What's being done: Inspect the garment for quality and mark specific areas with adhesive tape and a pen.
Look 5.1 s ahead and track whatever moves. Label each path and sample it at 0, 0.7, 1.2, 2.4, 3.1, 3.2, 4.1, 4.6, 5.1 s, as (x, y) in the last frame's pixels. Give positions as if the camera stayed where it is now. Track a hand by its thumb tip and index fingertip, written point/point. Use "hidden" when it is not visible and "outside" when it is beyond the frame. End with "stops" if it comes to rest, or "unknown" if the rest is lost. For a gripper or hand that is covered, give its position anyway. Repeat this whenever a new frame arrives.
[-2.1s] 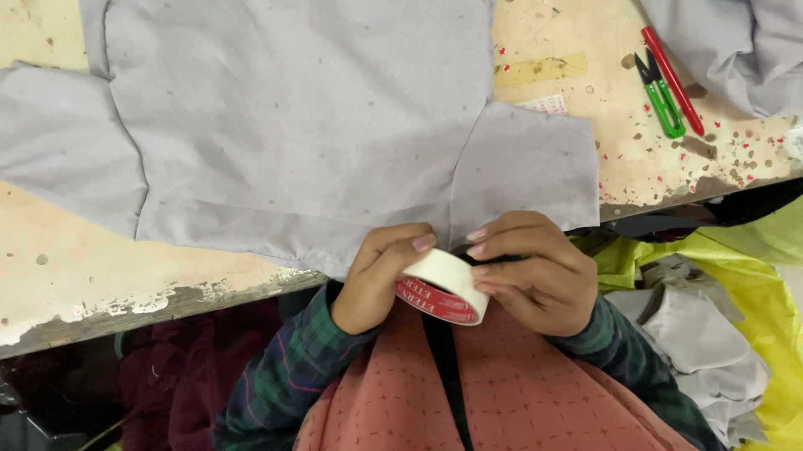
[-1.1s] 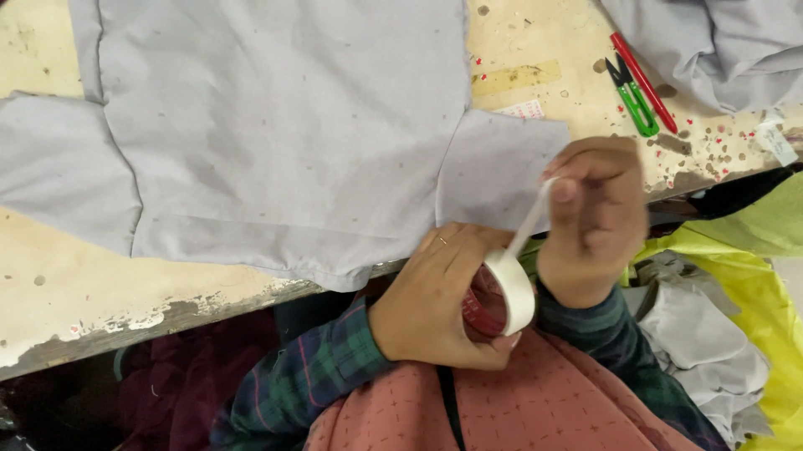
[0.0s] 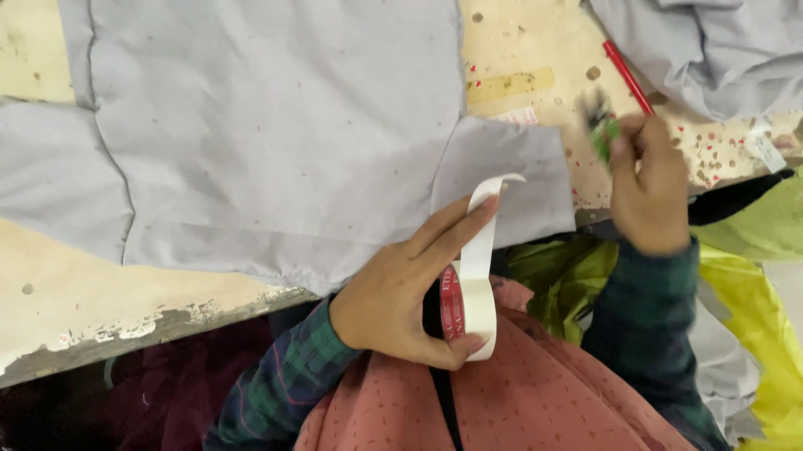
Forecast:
white tape roll with red core: (468, 313) (470, 305) (478, 289) (554, 44) stops
strip of white tape: (482, 218) (490, 218) (483, 199) (364, 68) (391, 63) (392, 61) (370, 64) stops
green thread snips: (602, 128) (556, 223) (642, 131) stops
red pen: (630, 80) (630, 80) (630, 80) (630, 80) (630, 80) (640, 47) (392, 51) (385, 16) (399, 15)
left hand: (480, 339)/(493, 202) (485, 333)/(501, 210) (494, 322)/(488, 197) (379, 151)/(394, 125) (399, 97)/(388, 34) (404, 104)/(389, 31) (423, 192)/(396, 106) (429, 224)/(395, 126) (429, 215)/(402, 135)
right hand: (621, 142)/(609, 143) (539, 224)/(537, 219) (528, 259)/(508, 254) (374, 46)/(383, 49) (571, 23)/(562, 2) (648, 48)/(652, 51) (369, 44)/(362, 8) (363, 14)/outside (341, 68)/(362, 70)

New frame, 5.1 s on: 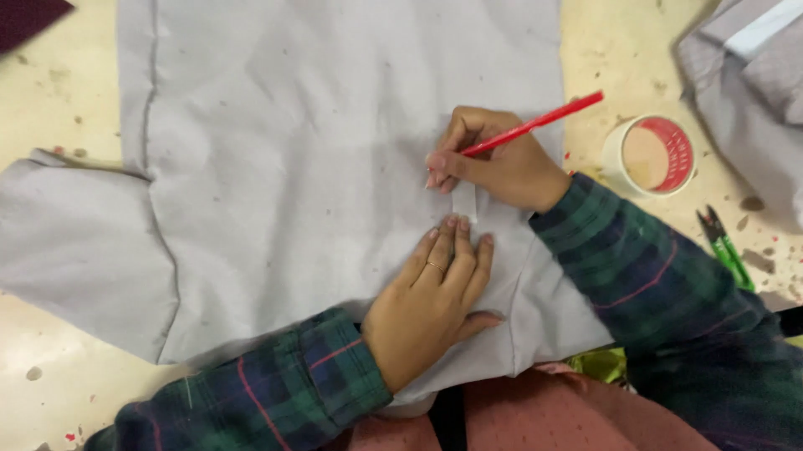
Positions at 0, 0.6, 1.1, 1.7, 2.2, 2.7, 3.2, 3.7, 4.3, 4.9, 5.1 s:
red pen: (521, 130) (513, 142) (520, 149) (518, 159) (524, 158) (519, 163) (519, 164) (522, 134) (527, 124) (525, 130) (522, 140)
right hand: (432, 163)/(453, 166) (431, 180)/(481, 197) (434, 178)/(481, 197) (435, 178)/(481, 197) (438, 174)/(483, 196) (439, 168)/(484, 193) (438, 167)/(483, 192) (438, 165)/(492, 183) (440, 154)/(488, 179) (436, 156)/(482, 182) (437, 155)/(482, 184)

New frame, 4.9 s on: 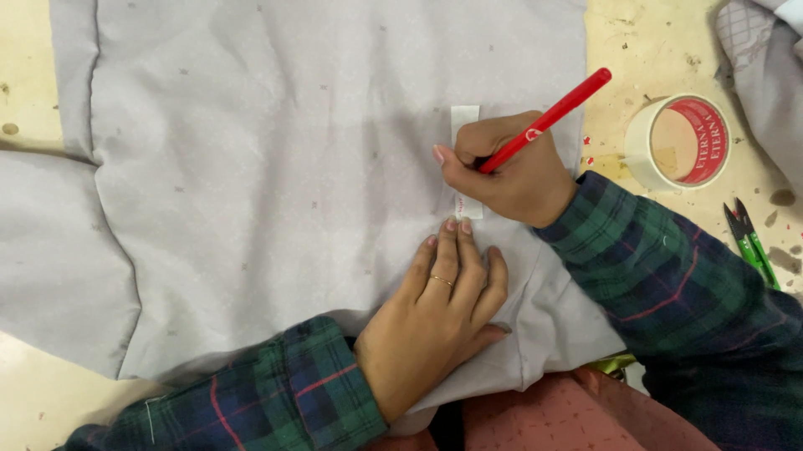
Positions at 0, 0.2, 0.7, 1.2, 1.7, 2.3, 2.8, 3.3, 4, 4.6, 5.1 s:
red pen: (542, 124) (538, 136) (536, 127) (537, 121) (541, 116) (535, 124) (548, 106) (546, 111) (545, 144) (555, 136) (542, 143)
right hand: (436, 150)/(488, 181) (437, 149)/(488, 183) (437, 143)/(489, 173) (437, 139)/(495, 169) (441, 134)/(495, 167) (438, 129)/(494, 163) (442, 127)/(495, 160) (440, 138)/(493, 170) (445, 176)/(499, 201) (448, 171)/(502, 197) (443, 179)/(496, 200)

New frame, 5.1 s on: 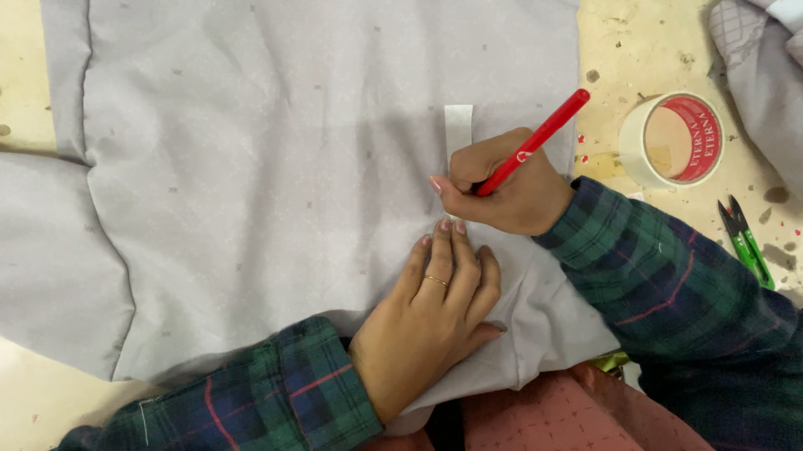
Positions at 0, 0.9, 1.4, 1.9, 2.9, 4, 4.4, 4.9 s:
red pen: (531, 145) (529, 163) (529, 159) (533, 158) (535, 125) (531, 141) (530, 137) (536, 119)
right hand: (433, 182)/(487, 203) (433, 180)/(483, 203) (433, 173)/(488, 195) (435, 172)/(488, 193) (432, 157)/(484, 184) (437, 143)/(487, 178) (438, 138)/(490, 174) (445, 126)/(495, 163)

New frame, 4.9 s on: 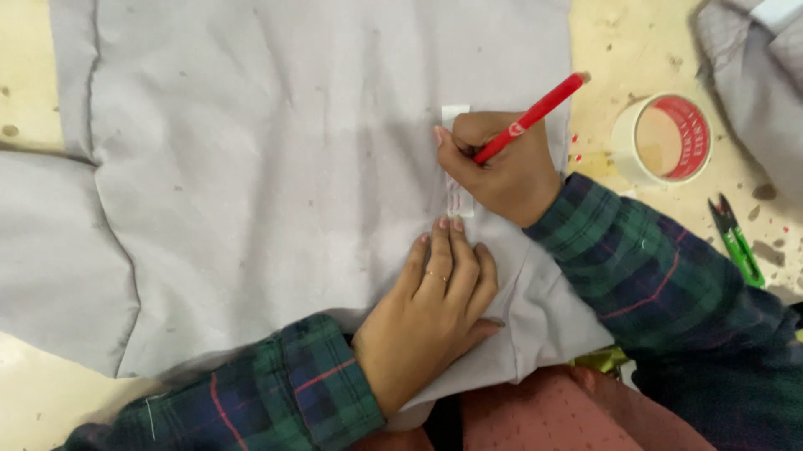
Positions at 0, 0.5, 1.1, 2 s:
red pen: (528, 120) (627, 72) (529, 93) (522, 106)
right hand: (440, 127)/(488, 163) (494, 85)/(511, 127) (434, 131)/(482, 158) (428, 132)/(475, 161)

